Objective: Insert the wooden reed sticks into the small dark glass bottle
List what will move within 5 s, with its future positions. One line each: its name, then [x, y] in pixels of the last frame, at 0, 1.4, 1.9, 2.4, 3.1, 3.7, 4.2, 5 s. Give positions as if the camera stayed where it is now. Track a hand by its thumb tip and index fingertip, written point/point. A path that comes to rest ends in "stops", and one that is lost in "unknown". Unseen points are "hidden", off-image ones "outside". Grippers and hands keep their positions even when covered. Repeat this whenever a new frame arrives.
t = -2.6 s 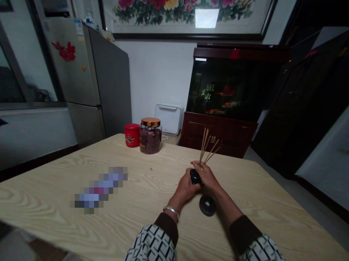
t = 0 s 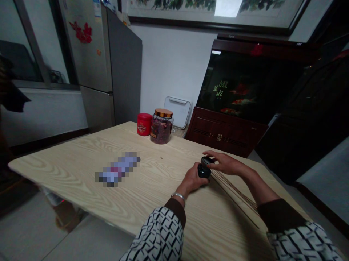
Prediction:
small dark glass bottle: [204, 171] [204, 171] [204, 178] [218, 195] [218, 195] [218, 195] [207, 177] [206, 177]
round black lid: [208, 161] [208, 163] [208, 166] [224, 179] [224, 179] [224, 179] [213, 169] [210, 167]
left hand: [209, 182]/[204, 167] [210, 183]/[205, 167] [196, 177]/[194, 164] unknown
right hand: [205, 165]/[202, 153] [203, 164]/[210, 162] [202, 178]/[206, 168] [302, 150]/[269, 160] [316, 154]/[294, 194] [228, 194]/[235, 198] [204, 170]/[208, 167] [203, 169]/[207, 158]

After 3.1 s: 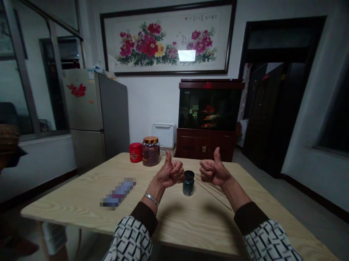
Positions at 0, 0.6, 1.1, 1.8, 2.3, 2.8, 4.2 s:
round black lid: [189, 175] [189, 175] [184, 170] [184, 171] [186, 170] [199, 185] [202, 199]
left hand: [168, 149]/[172, 172] [184, 173]/[180, 172] [194, 187]/[190, 180] [194, 187]/[190, 182] [193, 188]/[189, 179] [193, 187]/[188, 179] [192, 188]/[185, 177]
right hand: [217, 148]/[212, 169] [202, 187]/[208, 190] [184, 176]/[188, 173] [182, 174]/[186, 166] [187, 176]/[187, 171] [198, 189]/[204, 184] [202, 166]/[205, 164]

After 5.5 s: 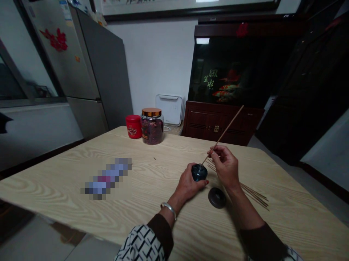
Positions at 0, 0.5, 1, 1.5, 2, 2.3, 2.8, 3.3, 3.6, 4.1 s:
wooden reed stick: [222, 135] [200, 142] stops
wooden reed stick: hidden hidden hidden hidden [219, 174] [219, 175] [240, 137] [223, 136] [206, 141] [202, 143]
right hand: [212, 151]/[211, 149] [228, 156]/[226, 157] [236, 180]/[236, 180] [235, 176]/[234, 179] [233, 180]/[232, 182] [232, 179]/[232, 182] [239, 144]/[241, 142] [221, 144]/[225, 141] [208, 153]/[211, 150] [228, 178]/[228, 178]

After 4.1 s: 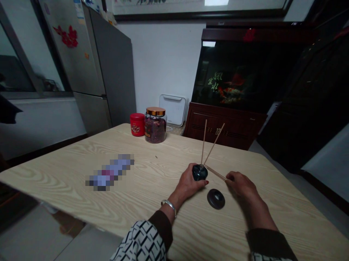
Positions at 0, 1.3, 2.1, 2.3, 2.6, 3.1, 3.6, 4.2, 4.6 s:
wooden reed stick: [221, 176] [247, 153] [209, 147] stops
wooden reed stick: hidden hidden hidden [222, 180] [223, 180] [266, 146] [229, 141] [210, 144] [210, 144]
right hand: [228, 180]/[228, 180] [250, 152]/[253, 154] [222, 165]/[222, 165] [230, 182]/[229, 183] [229, 181]/[229, 184] [255, 150]/[258, 151] [224, 149]/[226, 150] [227, 178]/[226, 178] [229, 184]/[228, 186]

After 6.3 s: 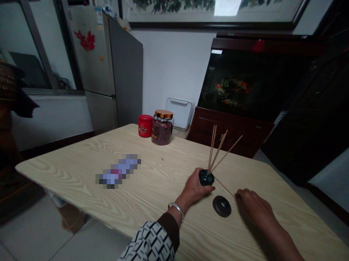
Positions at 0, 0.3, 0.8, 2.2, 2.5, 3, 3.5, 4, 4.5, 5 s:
small dark glass bottle: [206, 178] [206, 178] [207, 178] [209, 164] [212, 164] [223, 166] [223, 166] [223, 166] [209, 162] [206, 177]
wooden reed stick: [212, 148] [212, 148] [212, 148] [211, 137] hidden hidden hidden hidden hidden hidden
wooden reed stick: [227, 153] [227, 153] [227, 153] [226, 144] hidden hidden hidden hidden hidden hidden
wooden reed stick: [230, 192] [232, 192] [260, 166] hidden hidden hidden hidden hidden hidden hidden
left hand: [215, 189]/[206, 172] [215, 189]/[206, 172] [215, 189]/[206, 172] [207, 186]/[198, 163] [207, 183]/[202, 167] [232, 147]/[223, 113] [238, 144]/[222, 98] [216, 152]/[214, 135] [203, 173]/[200, 162] [214, 188]/[209, 171]
right hand: [240, 197]/[238, 198] [241, 197]/[239, 200] [250, 171]/[251, 168] [206, 163]/[211, 159] unknown

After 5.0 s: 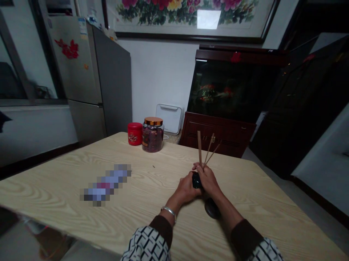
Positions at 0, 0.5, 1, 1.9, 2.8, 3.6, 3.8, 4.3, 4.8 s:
round black lid: [212, 209] [212, 209] [213, 205] [204, 170] stops
bunch of wooden reed sticks: [205, 151] [225, 180] [224, 197] stops
left hand: [204, 191]/[200, 175] [205, 193]/[199, 176] [205, 193]/[199, 175] [205, 193]/[199, 176] [205, 193]/[199, 176] [204, 193]/[199, 176] [204, 192]/[199, 176] [206, 192]/[195, 168] [206, 193]/[198, 173]
right hand: [196, 164]/[194, 168] [234, 184]/[239, 189] [212, 212]/[210, 196] [202, 173]/[199, 161] [202, 159]/[207, 161] [198, 177]/[198, 163] [197, 175]/[198, 168] [230, 183]/[231, 186] [209, 168]/[210, 169]

